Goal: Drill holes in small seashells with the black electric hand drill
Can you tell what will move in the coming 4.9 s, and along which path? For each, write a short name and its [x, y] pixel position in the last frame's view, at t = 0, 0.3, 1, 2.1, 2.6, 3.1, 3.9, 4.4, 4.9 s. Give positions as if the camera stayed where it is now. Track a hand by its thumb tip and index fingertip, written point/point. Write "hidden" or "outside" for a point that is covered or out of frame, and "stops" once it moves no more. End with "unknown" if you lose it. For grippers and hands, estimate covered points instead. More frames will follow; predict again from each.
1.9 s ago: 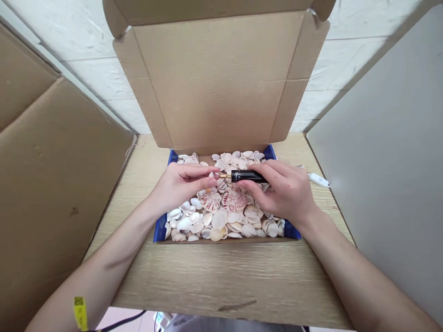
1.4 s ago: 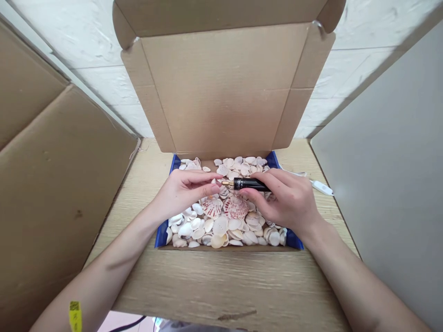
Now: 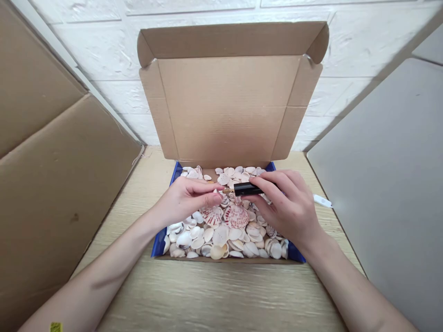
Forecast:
small white seashell: [216, 192] [215, 189] [216, 192] [220, 192] [213, 183] [214, 182] [213, 186] stops
left hand: [223, 198]/[227, 189] [222, 193]/[227, 183] [222, 197]/[230, 188] [225, 201]/[229, 182] [220, 186]/[220, 180] [219, 185]/[220, 175] [220, 191]/[220, 180] [222, 196]/[224, 187] [222, 191]/[226, 182]
right hand: [248, 192]/[249, 182] [241, 196]/[249, 185] [241, 199]/[248, 193] [239, 201]/[244, 189] [243, 195]/[250, 185] [245, 192]/[250, 184] [247, 191]/[250, 177] stops

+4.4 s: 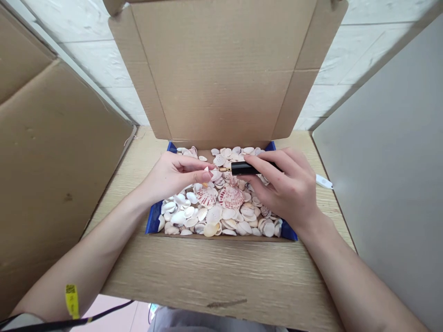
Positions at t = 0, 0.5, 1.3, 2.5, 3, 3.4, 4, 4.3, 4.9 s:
black electric hand drill: [248, 168] [249, 166] [244, 171] [241, 176] stops
small white seashell: [207, 170] [208, 167] [211, 175] [214, 176] [213, 173] [214, 170] [214, 173] stops
left hand: [214, 177]/[217, 168] [214, 172]/[219, 162] [217, 182]/[222, 178] [218, 184]/[227, 172] [216, 180]/[225, 168] [216, 176]/[225, 163] [215, 181]/[214, 172] stops
right hand: [246, 172]/[244, 159] [244, 171]/[245, 158] [244, 172]/[243, 165] [232, 183]/[241, 171] [232, 181]/[241, 169] [233, 180]/[242, 168] [233, 180]/[243, 170] stops

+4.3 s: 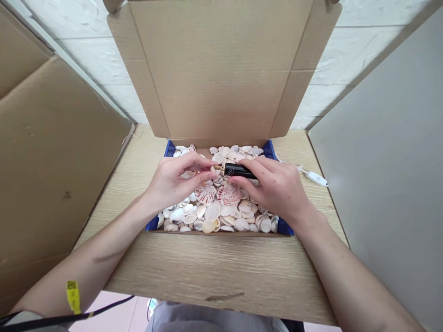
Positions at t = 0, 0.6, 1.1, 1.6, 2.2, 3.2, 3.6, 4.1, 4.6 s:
small white seashell: [213, 170] [212, 171] [212, 170] [205, 159] [204, 158] [203, 159] [202, 162] [201, 164] [202, 166]
left hand: [214, 177]/[213, 169] [216, 180]/[212, 171] [217, 178]/[212, 171] [211, 164]/[206, 158] [206, 161]/[212, 153] [204, 158]/[210, 158] [202, 158]/[208, 166] [202, 157]/[206, 170] [204, 159]/[205, 172]
right hand: [231, 177]/[241, 168] [230, 180]/[240, 170] [231, 179]/[240, 168] [233, 174]/[241, 163] [235, 172]/[243, 161] [233, 172]/[243, 162] [234, 173]/[242, 162] [236, 171]/[242, 161] [236, 172]/[241, 159]

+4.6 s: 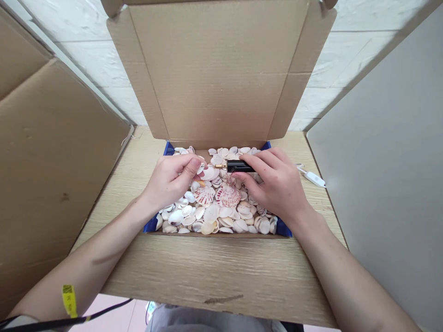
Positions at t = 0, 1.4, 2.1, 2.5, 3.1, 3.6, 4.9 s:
black electric hand drill: [243, 166] [247, 162] [245, 166] [246, 165] [242, 170] [241, 170] [238, 176]
small white seashell: [201, 168] [207, 162] [208, 168] [207, 168] [209, 171] stops
left hand: [203, 161]/[204, 174] [209, 167]/[212, 164] [211, 173]/[215, 168] [209, 173]/[216, 165] [212, 177]/[221, 168] [211, 178]/[221, 166] [214, 181]/[221, 167]
right hand: [235, 173]/[240, 160] [240, 169]/[246, 152] [237, 172]/[243, 158] [237, 171]/[244, 158] [233, 178]/[242, 165] [232, 178]/[241, 164] [228, 182]/[238, 174]

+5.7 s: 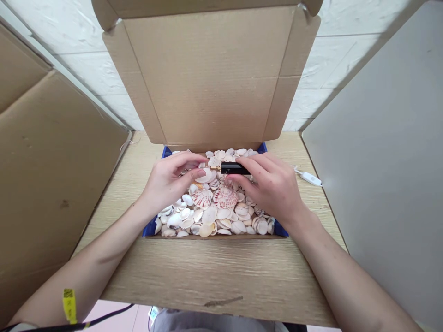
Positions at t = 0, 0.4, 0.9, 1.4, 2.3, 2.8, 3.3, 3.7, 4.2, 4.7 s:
black electric hand drill: [238, 168] [243, 165] [242, 166] [241, 166] [234, 173] [240, 167] [236, 169] [239, 167] [249, 159] [251, 157]
small white seashell: [202, 166] [201, 165] [202, 166] [204, 171] [207, 173] [215, 166] [209, 171] [206, 166] [201, 159] hidden
left hand: [206, 171]/[207, 162] [207, 170]/[207, 160] [207, 170]/[211, 162] [207, 171]/[211, 166] [210, 178]/[215, 171] [219, 167]/[224, 165] [212, 178]/[217, 164] [209, 171]/[210, 164] [200, 162]/[206, 154] [198, 181]/[218, 187]
right hand: [229, 176]/[237, 164] [233, 171]/[240, 159] [232, 172]/[238, 160] [238, 171]/[238, 160] [230, 179]/[233, 166] [238, 171]/[239, 160] [234, 174]/[234, 161] [234, 173]/[237, 160] [240, 163]/[246, 153] [244, 160]/[247, 151]

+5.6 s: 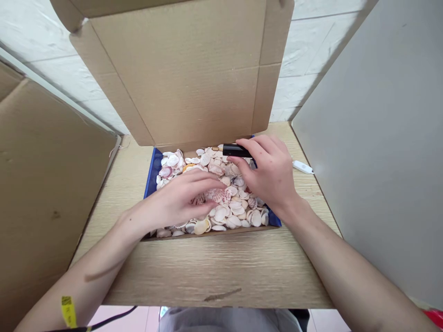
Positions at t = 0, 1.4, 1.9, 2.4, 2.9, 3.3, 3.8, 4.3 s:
black electric hand drill: [239, 150] [237, 152] [229, 161] [230, 160] [232, 158] [230, 159] [232, 163] [232, 159]
pale oval seashell: hidden [190, 158] [187, 166] [188, 168] [192, 164] [192, 170] [193, 169] [192, 163]
left hand: [215, 202]/[227, 191] [188, 158]/[193, 148] [185, 157]/[200, 156] [188, 162]/[203, 173] [193, 174]/[202, 155] [196, 181]/[203, 158] [199, 181]/[203, 155] [195, 171]/[201, 153]
right hand: [232, 155]/[236, 145] [228, 158]/[234, 146] [223, 166]/[227, 153] [222, 166]/[226, 153] [225, 162]/[228, 150] [225, 163]/[226, 152] [222, 166]/[230, 159] [223, 164]/[233, 157]

